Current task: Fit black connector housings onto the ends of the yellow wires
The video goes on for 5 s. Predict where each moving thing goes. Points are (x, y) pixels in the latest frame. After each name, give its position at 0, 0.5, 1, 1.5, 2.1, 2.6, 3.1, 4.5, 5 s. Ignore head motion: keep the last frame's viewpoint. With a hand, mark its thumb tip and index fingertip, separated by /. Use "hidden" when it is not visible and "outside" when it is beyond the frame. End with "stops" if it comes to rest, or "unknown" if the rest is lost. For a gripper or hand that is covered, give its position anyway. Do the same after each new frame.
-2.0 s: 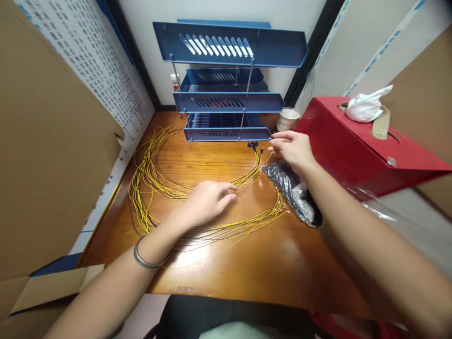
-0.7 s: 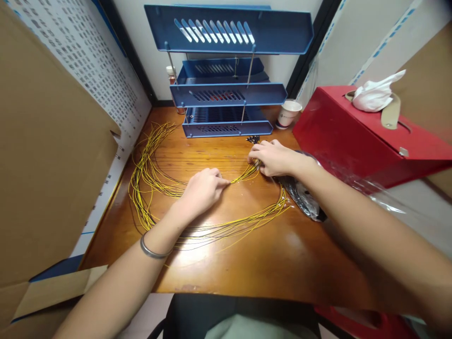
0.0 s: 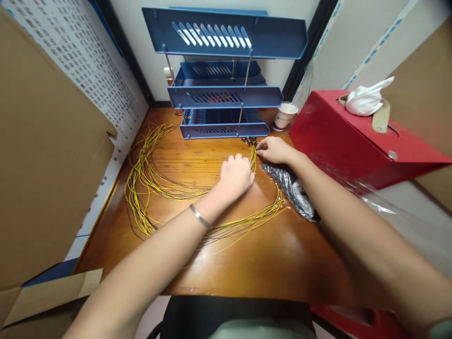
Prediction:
plastic bag of black connectors: (291, 189) (291, 189) (291, 189) (291, 189) (302, 198) (300, 175) stops
single yellow wire: hidden hidden hidden hidden hidden hidden hidden (260, 198) (254, 185)
left hand: (254, 173)/(244, 168) (254, 172)/(247, 169) (250, 172)/(245, 173) (248, 173)/(247, 177) (250, 182)/(249, 179) (242, 194)/(247, 194) (238, 202)/(241, 210) (258, 204)/(260, 201) (251, 193)/(254, 187)
right hand: (259, 153)/(257, 152) (251, 145)/(253, 145) (246, 145)/(256, 142) (263, 139)/(265, 138) (276, 164)/(274, 165) (281, 203)/(276, 205) (280, 203)/(277, 207) (277, 208)/(273, 209) (274, 207)/(272, 212)

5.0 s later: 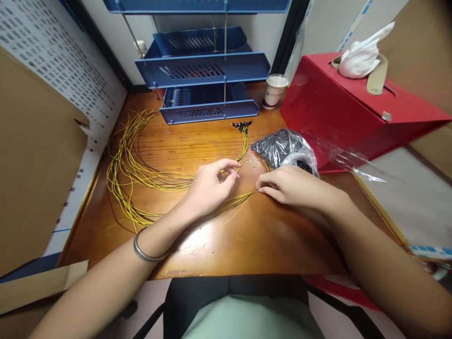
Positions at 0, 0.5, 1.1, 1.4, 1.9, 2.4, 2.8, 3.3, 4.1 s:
single yellow wire: (240, 166) (246, 172) (249, 173) (252, 168) (241, 171) (245, 167) stops
left hand: (237, 175)/(241, 169) (246, 179)/(243, 176) (246, 179)/(247, 182) (246, 178)/(246, 185) (241, 174)/(242, 177) (241, 175)/(242, 181) stops
right hand: (263, 187)/(261, 193) (249, 174)/(245, 177) (250, 168)/(255, 179) (259, 156)/(263, 168) (242, 184)/(237, 168) (247, 176)/(243, 156) (246, 177)/(242, 156) (245, 178)/(239, 162) (248, 173)/(244, 159)

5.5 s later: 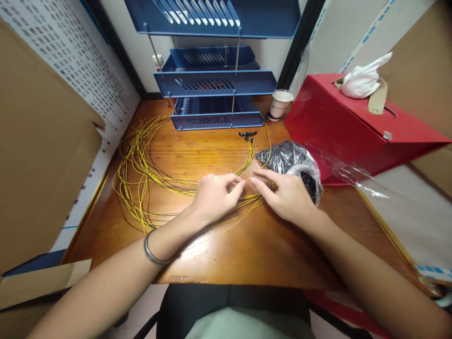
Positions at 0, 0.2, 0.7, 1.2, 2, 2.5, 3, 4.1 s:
single yellow wire: (249, 178) (250, 178) (248, 182) (249, 181) (253, 177) (251, 181) (252, 178) (320, 172)
left hand: (243, 184)/(243, 189) (243, 184)/(243, 189) (243, 186)/(246, 191) (244, 186)/(245, 190) (244, 186)/(244, 191) (243, 186)/(245, 191) (244, 186)/(245, 190) (247, 182)/(247, 181)
right hand: (253, 180)/(251, 173) (254, 181)/(251, 168) (250, 187)/(244, 179) (252, 184)/(248, 178) (258, 177)/(257, 167) (250, 187)/(246, 173) (254, 183)/(251, 173) (264, 173)/(262, 174)

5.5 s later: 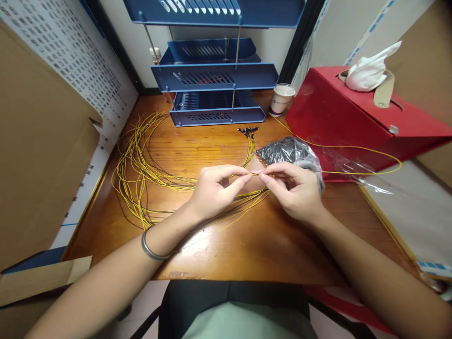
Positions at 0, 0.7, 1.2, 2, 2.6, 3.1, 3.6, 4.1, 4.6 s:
left hand: (250, 177)/(251, 177) (252, 178)/(253, 180) (249, 175)/(247, 180) (246, 180)/(251, 179) (250, 178)/(252, 179) (250, 181)/(252, 182) (251, 180)/(250, 183) (250, 178)/(244, 190) (245, 168)/(231, 196)
right hand: (260, 178)/(257, 176) (260, 180)/(259, 180) (262, 180)/(262, 183) (263, 181)/(262, 184) (258, 182)/(256, 178) (257, 180)/(254, 178) (256, 180)/(254, 180) (255, 182)/(252, 182) (254, 185)/(253, 188)

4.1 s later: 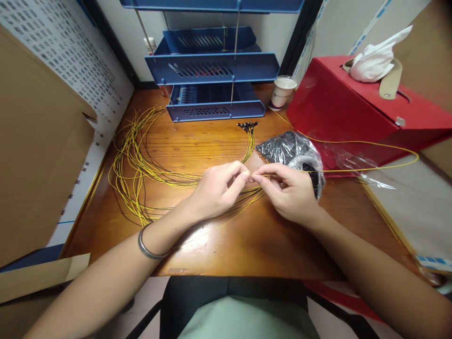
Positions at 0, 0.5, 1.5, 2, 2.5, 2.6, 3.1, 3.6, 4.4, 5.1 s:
single yellow wire: (335, 170) (335, 168) (333, 167) (336, 164) (335, 161) (335, 161) (335, 168) (337, 169) (336, 175) (336, 173)
left hand: (249, 174)/(244, 186) (245, 164)/(230, 192) (252, 183)/(231, 202) (236, 164)/(232, 195) (248, 183)/(254, 180) (247, 183)/(254, 181) (251, 180)/(250, 184) (250, 177)/(250, 183) (254, 174)/(250, 190) (242, 166)/(244, 175)
right hand: (254, 178)/(251, 178) (254, 180)/(253, 184) (252, 187)/(251, 188) (255, 183)/(256, 185) (256, 181)/(256, 184) (256, 181)/(256, 184) (256, 181)/(254, 181) (256, 179)/(254, 180) (255, 181)/(252, 178) (258, 177)/(255, 176)

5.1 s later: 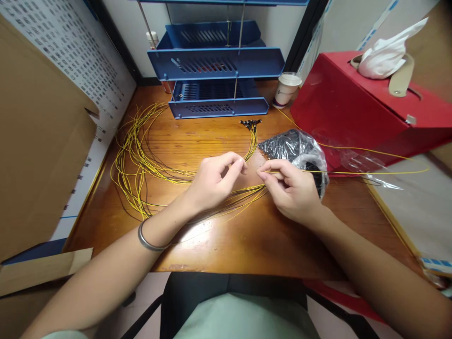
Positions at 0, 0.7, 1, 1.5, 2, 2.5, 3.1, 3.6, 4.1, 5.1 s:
left hand: (245, 164)/(246, 173) (251, 178)/(254, 175) (248, 177)/(252, 173) (253, 175)/(252, 180) (254, 176)/(252, 182) (255, 174)/(250, 182) (257, 170)/(249, 189) (250, 164)/(248, 173) (255, 176)/(254, 178) (252, 175)/(256, 163)

